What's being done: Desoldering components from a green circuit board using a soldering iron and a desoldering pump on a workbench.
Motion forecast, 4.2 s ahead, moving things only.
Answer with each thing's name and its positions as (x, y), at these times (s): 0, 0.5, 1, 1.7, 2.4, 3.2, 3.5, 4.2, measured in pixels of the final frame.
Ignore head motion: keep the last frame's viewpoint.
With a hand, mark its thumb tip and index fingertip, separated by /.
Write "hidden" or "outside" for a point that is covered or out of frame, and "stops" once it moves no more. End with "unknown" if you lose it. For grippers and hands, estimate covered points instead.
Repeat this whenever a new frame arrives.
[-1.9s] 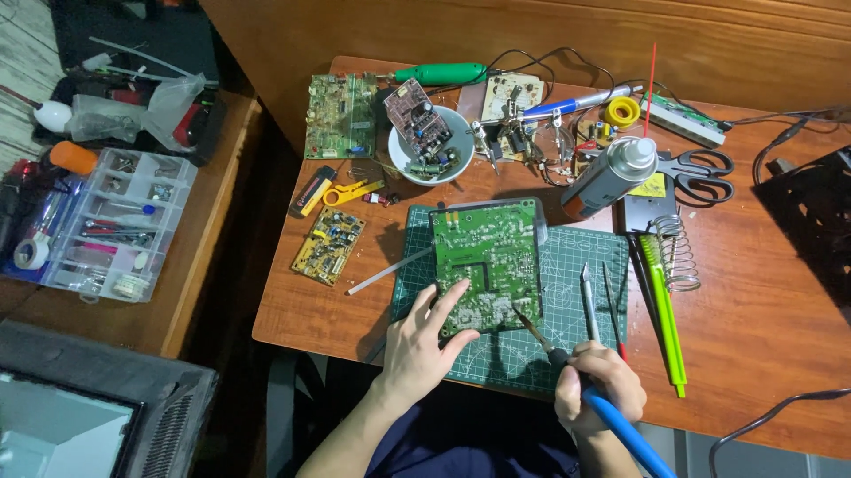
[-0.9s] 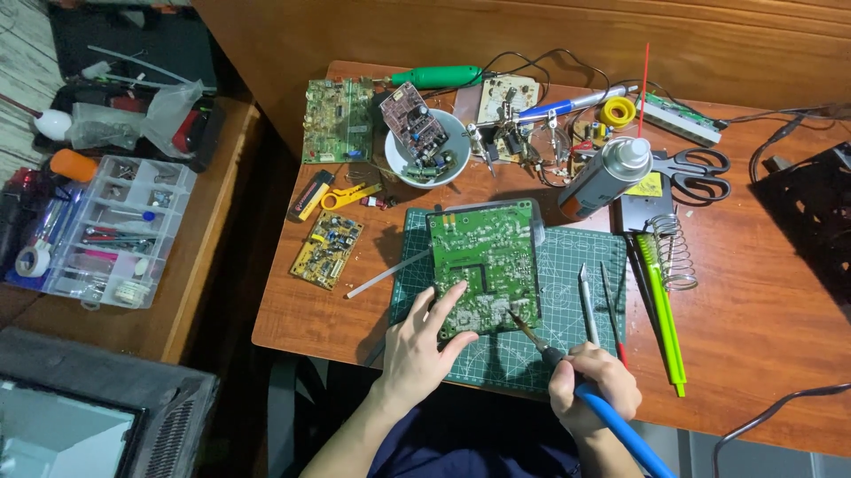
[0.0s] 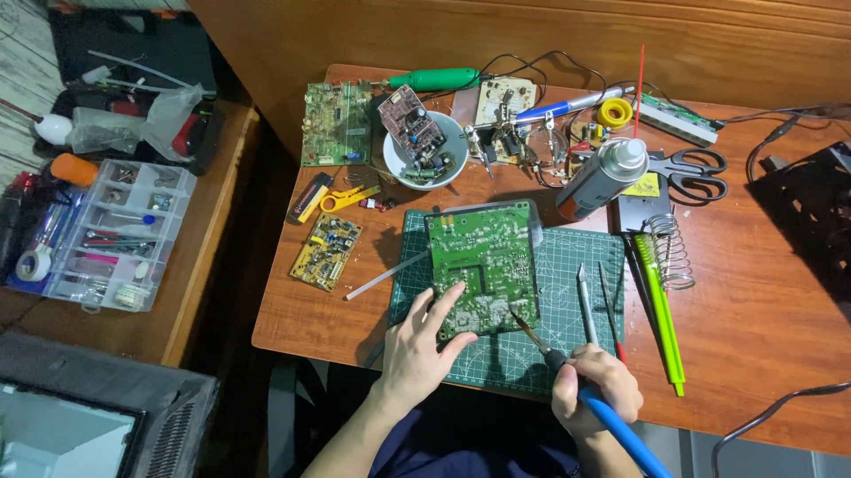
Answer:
blue-handled soldering iron: (586, 393) (588, 393) (579, 391) (580, 392) (586, 392) (568, 395) (568, 400) (563, 401)
right hand: (570, 365)/(570, 367) (573, 366)/(574, 365) (556, 359)/(559, 365) (560, 361)/(563, 364) (570, 364)/(571, 366) (545, 368)/(546, 369) (547, 373)/(549, 374) (539, 372)/(541, 380)

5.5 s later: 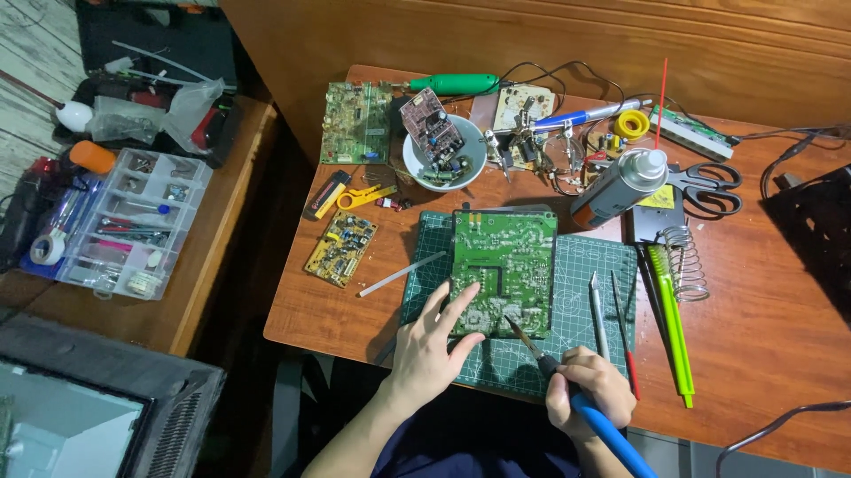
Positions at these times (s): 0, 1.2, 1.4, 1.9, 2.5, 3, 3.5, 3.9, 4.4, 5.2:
right hand: (556, 373)/(558, 376) (552, 373)/(555, 376) (552, 371)/(553, 374) (561, 373)/(562, 374) (563, 371)/(563, 372) (570, 365)/(572, 365) (571, 365)/(572, 363) (564, 364)/(564, 366) (571, 365)/(572, 365) (565, 365)/(565, 369)

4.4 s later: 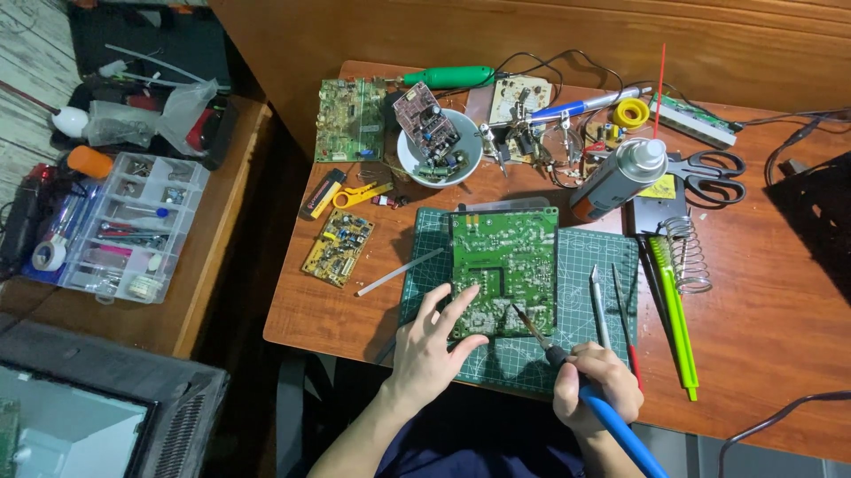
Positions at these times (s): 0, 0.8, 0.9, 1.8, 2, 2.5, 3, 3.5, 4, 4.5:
blue-handled soldering iron: (589, 396) (585, 396) (585, 395) (588, 396) (588, 397) (588, 396) (589, 397) (595, 401) (599, 396) (606, 396)
right hand: (570, 363)/(572, 363) (564, 363)/(565, 366) (565, 362)/(564, 365) (569, 365)/(570, 366) (569, 365)/(570, 364) (568, 364)/(569, 365) (569, 366)/(571, 365) (576, 369)/(576, 366) (583, 364)/(583, 362) (591, 363)/(592, 363)

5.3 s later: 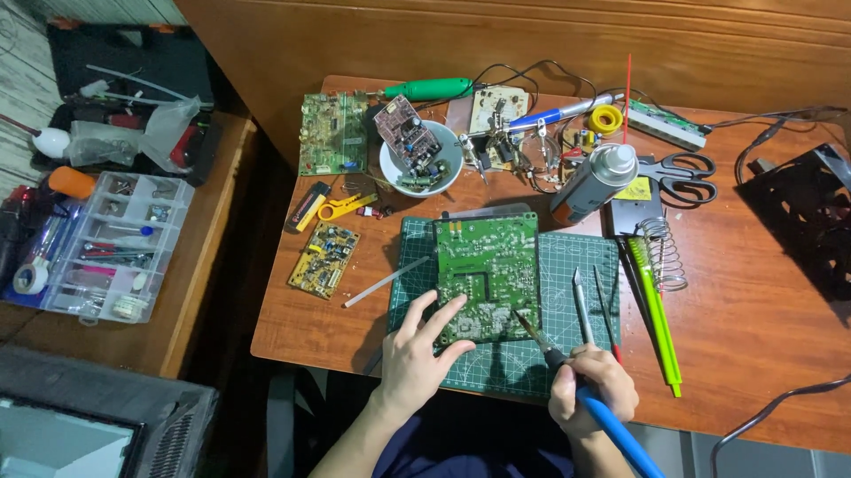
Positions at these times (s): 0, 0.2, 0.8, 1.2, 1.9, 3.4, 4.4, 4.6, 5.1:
blue-handled soldering iron: (586, 397) (583, 395) (584, 396) (587, 397) (598, 398) (602, 393) stops
right hand: (569, 366)/(570, 365) (566, 365)/(567, 365) (567, 365)/(568, 364) (569, 366)/(570, 363) (581, 369)/(581, 367) (584, 365)/(588, 361) (584, 357)/(585, 355) stops

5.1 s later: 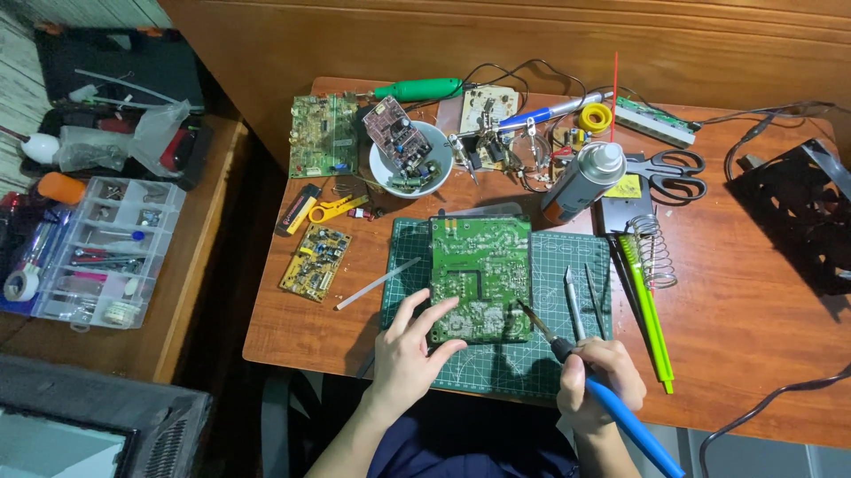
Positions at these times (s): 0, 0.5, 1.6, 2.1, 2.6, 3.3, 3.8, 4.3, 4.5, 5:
left hand: (462, 341)/(454, 303) (471, 345)/(453, 281) (471, 339)/(457, 292) stops

